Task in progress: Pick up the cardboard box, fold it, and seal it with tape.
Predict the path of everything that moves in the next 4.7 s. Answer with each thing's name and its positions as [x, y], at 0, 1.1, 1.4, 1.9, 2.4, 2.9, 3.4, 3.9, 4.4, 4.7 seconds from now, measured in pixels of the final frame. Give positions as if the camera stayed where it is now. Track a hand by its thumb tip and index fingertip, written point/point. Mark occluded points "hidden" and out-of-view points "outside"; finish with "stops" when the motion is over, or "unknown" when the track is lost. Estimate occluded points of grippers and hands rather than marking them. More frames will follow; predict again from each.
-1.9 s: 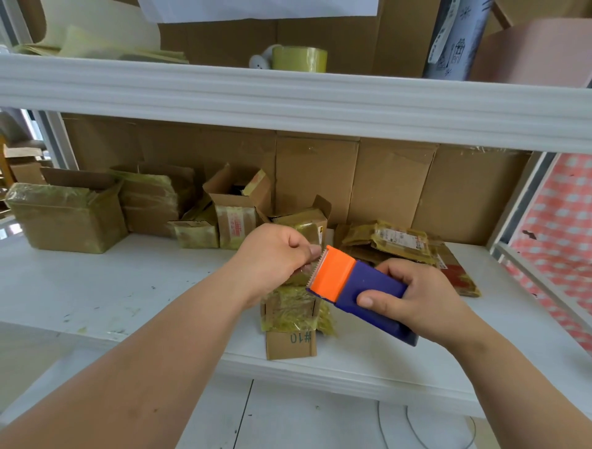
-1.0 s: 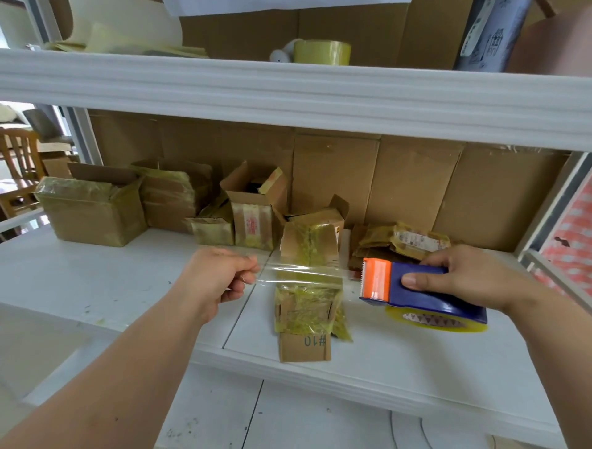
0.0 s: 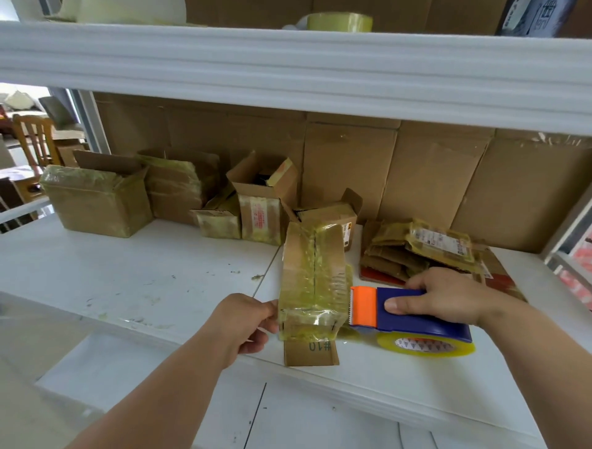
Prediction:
orange and blue tape dispenser: [412, 320] [417, 319] [425, 313] [414, 310] [404, 322] [403, 295] [426, 318] stops
taped cardboard box marked #10 and HYNA: [314, 291] [313, 284] [315, 283] [312, 280] [312, 281] [309, 282] [308, 280] stops
left hand: [273, 309]/[279, 320] [334, 288]/[334, 256] [333, 288]/[336, 256] [330, 285]/[328, 254] [334, 287]/[331, 254] [321, 286]/[322, 248] [313, 290]/[310, 258] [270, 263]/[296, 259] [258, 294]/[271, 272] [270, 303]/[276, 276]
right hand: [384, 297]/[402, 312] [398, 299]/[417, 316] [405, 300]/[426, 313] [385, 298]/[416, 304] [359, 290]/[394, 293] [390, 291]/[418, 294] [332, 299]/[345, 264] [344, 288]/[324, 277] [336, 298]/[327, 280] [333, 304]/[330, 282]

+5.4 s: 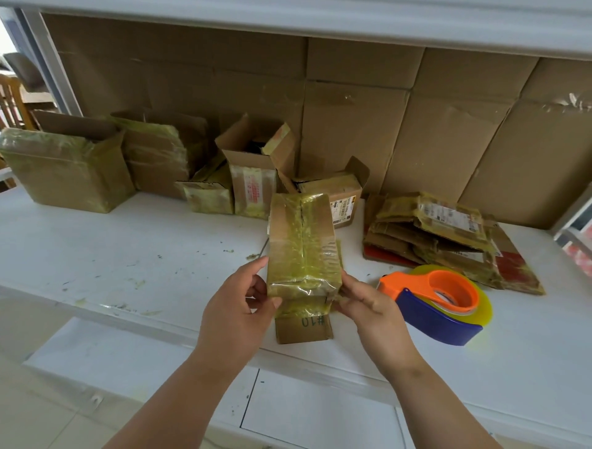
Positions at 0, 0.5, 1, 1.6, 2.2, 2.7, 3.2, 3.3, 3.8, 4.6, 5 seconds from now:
taped cardboard box marked #10 and HYNA: [303, 265] [303, 265] [302, 266] [290, 276] [288, 284] [281, 280] [306, 280] [310, 285] [308, 293] [303, 288] [304, 289]
left hand: [277, 299]/[270, 257] [284, 289]/[272, 251] [287, 286]/[281, 256] [255, 282]/[255, 234] [211, 239]/[220, 228] [234, 237]/[238, 219] [294, 233]/[289, 210] [303, 240]/[297, 211] [323, 284]/[312, 251] [298, 297]/[316, 263] [306, 293]/[319, 250]
right hand: [335, 297]/[327, 268] [327, 286]/[325, 271] [331, 283]/[322, 272] [355, 259]/[357, 246] [335, 275]/[341, 260] [325, 285]/[362, 243] [300, 304]/[355, 240] [304, 305]/[354, 251] [326, 295]/[342, 286] [332, 290]/[328, 281] [397, 309]/[411, 278]

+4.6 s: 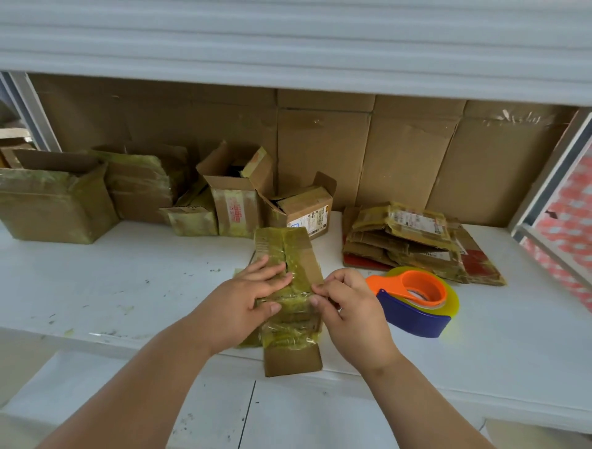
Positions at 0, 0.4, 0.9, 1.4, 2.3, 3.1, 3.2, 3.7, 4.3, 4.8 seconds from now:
orange and blue tape dispenser: [414, 300] [413, 297] [405, 299] [398, 291] [396, 302] [421, 275] [416, 273] [414, 272] [393, 292] [388, 295]
left hand: [284, 305]/[297, 271] [290, 300]/[299, 259] [292, 292]/[302, 265] [297, 247]/[309, 231] [315, 253]/[317, 264] [246, 260]/[246, 270] [244, 262]/[244, 272] [243, 272]/[243, 283] [254, 302]/[258, 317] [248, 264]/[254, 242]
right hand: [313, 295]/[310, 288] [376, 309]/[386, 280] [394, 310]/[407, 306] [408, 297]/[399, 291] [400, 302]/[388, 292] [400, 260]/[407, 271] [395, 256]/[402, 267] [396, 258]/[391, 268] [362, 277]/[373, 285] [366, 278]/[368, 286]

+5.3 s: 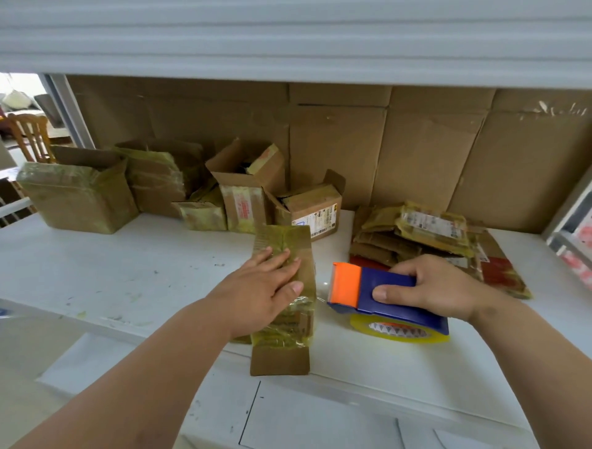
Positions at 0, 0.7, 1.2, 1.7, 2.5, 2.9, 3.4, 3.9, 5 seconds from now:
orange and blue tape dispenser: [388, 302] [400, 305] [389, 320] [371, 286] [397, 310] stops
left hand: [301, 282]/[302, 255] [299, 283]/[302, 257] [299, 283]/[305, 257] [276, 281]/[289, 244] [237, 260]/[272, 270] [237, 297]/[245, 286] [255, 303]/[245, 288] [260, 306]/[253, 283] [262, 297]/[269, 264]
right hand: [371, 289]/[381, 298] [367, 293]/[398, 298] [339, 289]/[371, 293] [358, 282]/[386, 282] [308, 294]/[311, 277] [321, 296]/[313, 279] [313, 309]/[307, 281] [311, 297]/[302, 300] [312, 302]/[306, 309]

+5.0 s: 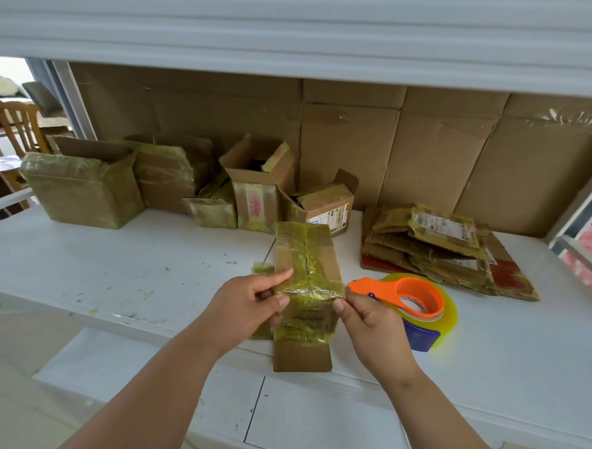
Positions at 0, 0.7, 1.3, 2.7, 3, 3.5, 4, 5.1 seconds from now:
taped cardboard box marked #10 and HYNA: [305, 292] [300, 266] [223, 246] [151, 206] [162, 195] [156, 192] [151, 194] [151, 194]
left hand: [287, 295]/[295, 263] [212, 256]/[205, 250] [139, 244]/[150, 260] [94, 207]/[95, 191] [123, 207]/[122, 184] [150, 215]/[136, 185] [279, 243]/[275, 210] [412, 267]/[402, 248]
right hand: [336, 301]/[333, 309] [364, 279]/[358, 261] [280, 286]/[265, 292] [156, 234]/[170, 211] [161, 232]/[172, 212] [172, 232]/[182, 209] [300, 267]/[302, 250] [519, 286]/[522, 293]

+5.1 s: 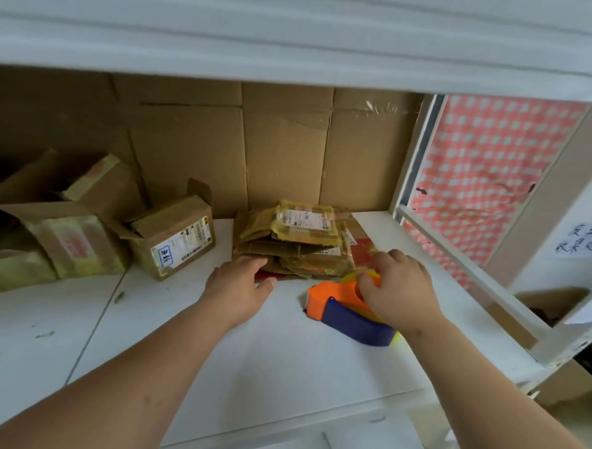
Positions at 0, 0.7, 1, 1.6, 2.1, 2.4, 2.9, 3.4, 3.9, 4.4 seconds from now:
taped cardboard box with red-print strip and white label: [294, 223] [294, 223] [269, 204] [234, 278] [219, 282] [230, 323] [229, 311] [221, 316] [227, 317] [223, 329]
left hand: [274, 275]/[265, 255] [257, 269]/[242, 244] [259, 249]/[222, 212] [184, 261]/[155, 208] [114, 293]/[98, 242] [162, 270]/[160, 246] [148, 302]/[128, 271] [140, 290]/[148, 320] [163, 297]/[127, 245] [162, 299]/[155, 274]
right hand: [363, 271]/[369, 273] [312, 253]/[306, 227] [320, 218]/[309, 190] [249, 254]/[234, 237] [222, 290]/[207, 270] [228, 275]/[230, 234] [252, 251]/[249, 260] [249, 289]/[247, 267] [240, 301]/[277, 238] [242, 301]/[237, 281]

